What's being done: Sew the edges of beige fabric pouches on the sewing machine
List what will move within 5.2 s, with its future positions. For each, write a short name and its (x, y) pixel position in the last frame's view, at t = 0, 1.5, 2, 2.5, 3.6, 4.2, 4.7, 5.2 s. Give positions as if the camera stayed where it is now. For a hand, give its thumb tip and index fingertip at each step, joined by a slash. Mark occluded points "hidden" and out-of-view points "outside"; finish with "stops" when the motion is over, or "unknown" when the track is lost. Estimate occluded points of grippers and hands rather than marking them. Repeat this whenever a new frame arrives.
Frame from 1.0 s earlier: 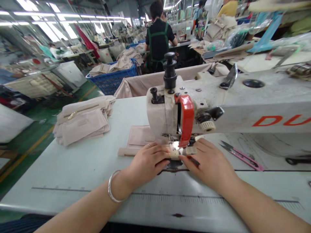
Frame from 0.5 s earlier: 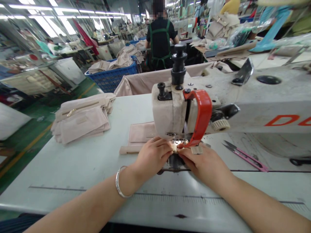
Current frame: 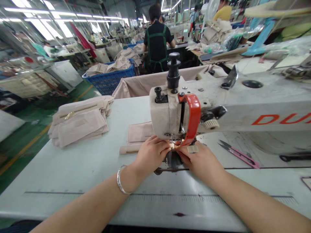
beige fabric pouch: (146, 139) (53, 208) hidden hidden hidden hidden hidden hidden
beige fabric pouch: (80, 124) (80, 124) (80, 124) (63, 115) outside outside outside (136, 150)
left hand: (170, 147)/(171, 148) outside/(49, 226) (71, 157)/(69, 144) (61, 146)/(70, 142) (140, 206)/(144, 193) (134, 215)/(138, 200) (135, 213)/(142, 203) (162, 136)/(165, 135)

